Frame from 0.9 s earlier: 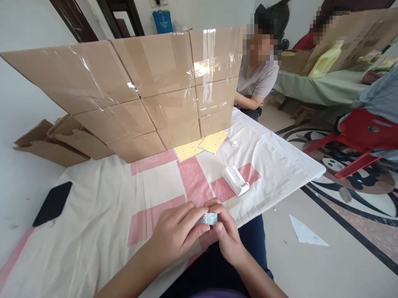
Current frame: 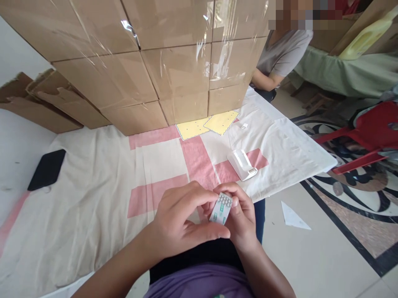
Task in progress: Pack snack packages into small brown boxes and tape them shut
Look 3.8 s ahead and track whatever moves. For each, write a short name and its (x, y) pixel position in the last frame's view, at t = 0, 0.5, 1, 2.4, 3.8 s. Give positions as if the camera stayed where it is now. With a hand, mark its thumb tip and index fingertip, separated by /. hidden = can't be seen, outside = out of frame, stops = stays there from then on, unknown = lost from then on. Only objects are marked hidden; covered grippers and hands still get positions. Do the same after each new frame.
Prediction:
small clear tape roll: (221, 209) (219, 217) (221, 210) (219, 223) (219, 221)
left hand: (235, 236)/(220, 206) (232, 238)/(224, 207) (212, 216)/(214, 221) (202, 220)/(207, 231) (204, 223)/(213, 230)
right hand: (233, 197)/(214, 192) (225, 198)/(210, 201) (224, 197)/(211, 198) (215, 199)/(214, 215) (214, 203)/(212, 217)

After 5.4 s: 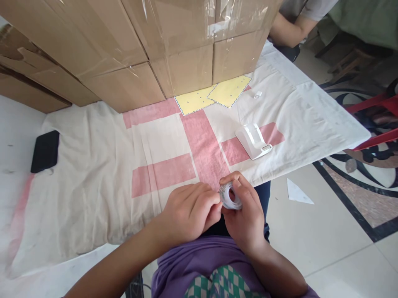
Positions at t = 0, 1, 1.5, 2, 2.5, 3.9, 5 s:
small clear tape roll: (231, 195) (232, 196) (231, 196) (230, 195) (229, 193) (242, 198) (234, 207)
left hand: (216, 200)/(218, 209) (218, 198)/(220, 208) (217, 199)/(220, 207) (227, 202)/(217, 202) (214, 192)/(208, 209) (227, 192)/(225, 205) (211, 197)/(219, 220)
right hand: (234, 177)/(225, 189) (233, 180)/(226, 191) (232, 180)/(225, 192) (232, 178)/(226, 192) (229, 176)/(223, 189) (243, 181)/(232, 191) (244, 205)/(232, 207)

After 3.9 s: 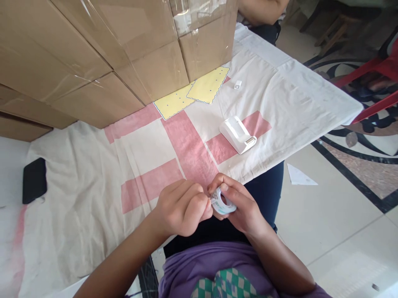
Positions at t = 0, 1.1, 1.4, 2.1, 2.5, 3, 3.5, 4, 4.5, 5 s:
small clear tape roll: (223, 201) (218, 210) (229, 209) (235, 196) (241, 176) (250, 147) (252, 119) (233, 119) (230, 121) (233, 123)
left hand: (206, 197)/(205, 211) (189, 206)/(206, 224) (221, 210)/(216, 216) (230, 214)/(231, 221) (233, 207)/(231, 215) (241, 188)/(240, 195) (267, 162)/(266, 171) (250, 151)/(249, 160) (252, 148)/(253, 157) (250, 148)/(247, 160)
right hand: (221, 182)/(214, 194) (228, 207)/(216, 211) (233, 199)/(227, 210) (237, 184)/(229, 186) (237, 163)/(243, 165) (242, 139)/(261, 144) (249, 116)/(247, 115) (232, 117)/(235, 113) (227, 118)/(227, 120) (233, 128)/(228, 122)

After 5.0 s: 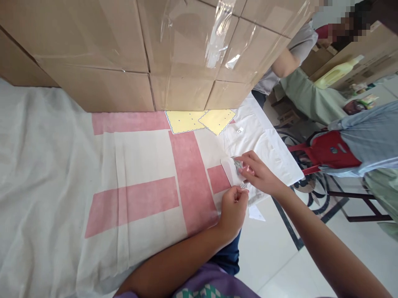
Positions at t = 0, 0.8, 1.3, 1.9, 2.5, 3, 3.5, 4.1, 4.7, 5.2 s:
small clear tape roll: (239, 165) (240, 167) (241, 162) (208, 152) (211, 161) (211, 162) (209, 162) (207, 162) (208, 161) (216, 163)
small white plastic tape spindle: (240, 129) (240, 129) (240, 129) (240, 129) (240, 129) (211, 159) (208, 160) (207, 160) (208, 160) (216, 162)
left hand: (249, 190)/(244, 199) (248, 196)/(245, 205) (249, 196)/(247, 202) (207, 177)/(203, 189) (203, 182)/(202, 194) (201, 184)/(200, 189) (201, 185)/(202, 189) (200, 185)/(201, 189) (200, 186)/(201, 193) (204, 187)/(199, 200)
right hand: (239, 169)/(233, 161) (241, 172)/(234, 160) (244, 168)/(239, 162) (208, 157)/(207, 153) (240, 132)/(237, 129) (216, 157)/(224, 163) (211, 157)/(211, 161) (212, 162)/(209, 164) (211, 165)/(207, 161) (215, 168)/(211, 158)

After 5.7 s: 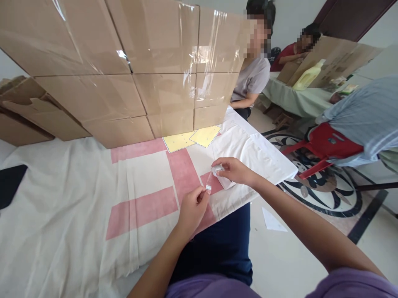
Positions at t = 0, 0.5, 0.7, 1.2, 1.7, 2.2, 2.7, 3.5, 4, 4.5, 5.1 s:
small clear tape roll: (217, 170) (228, 166) (224, 165) (203, 169) (204, 171) (206, 174) (213, 171) (217, 174) (224, 178) (234, 176) (237, 163)
small white plastic tape spindle: hidden hidden hidden (203, 167) (203, 166) hidden hidden (222, 172) (233, 177) (248, 177) hidden
left hand: (209, 190)/(203, 203) (223, 189)/(218, 201) (214, 190)/(210, 201) (189, 185)/(189, 194) (191, 186)/(190, 195) (191, 188)/(192, 194) (196, 193)/(197, 199) (200, 198)/(198, 208) (204, 200)/(201, 212) unknown
right hand: (217, 173)/(212, 169) (227, 169)/(226, 165) (221, 167)/(222, 164) (199, 166)/(201, 161) (205, 157)/(202, 171) (207, 154)/(205, 171) (213, 148)/(213, 167) (215, 162)/(213, 163) (223, 179)/(219, 171) (233, 178)/(231, 171) (233, 161)/(232, 159)

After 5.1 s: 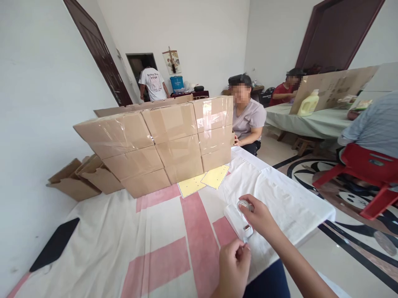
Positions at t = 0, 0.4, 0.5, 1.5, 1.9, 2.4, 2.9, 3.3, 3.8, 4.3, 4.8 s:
small clear tape roll: (245, 206) (243, 209) (242, 210) (231, 202) (229, 209) (232, 209) (233, 213) (234, 215) (233, 214) (234, 213) (239, 210)
left hand: (248, 245)/(242, 259) (250, 250)/(247, 264) (251, 251)/(250, 266) (244, 232)/(246, 247) (247, 236)/(250, 251) (249, 238)/(251, 254) (248, 240)/(250, 256) (250, 239)/(250, 257) (248, 239)/(246, 258) (248, 241)/(244, 258) (250, 241)/(247, 256)
right hand: (238, 206)/(238, 202) (239, 208)/(235, 203) (240, 208)/(236, 203) (232, 205)/(229, 199) (232, 212)/(223, 202) (234, 213)/(226, 205) (237, 224)/(229, 205) (236, 226)/(232, 207) (232, 222)/(231, 213) (241, 216)/(231, 209) (246, 212)/(241, 207)

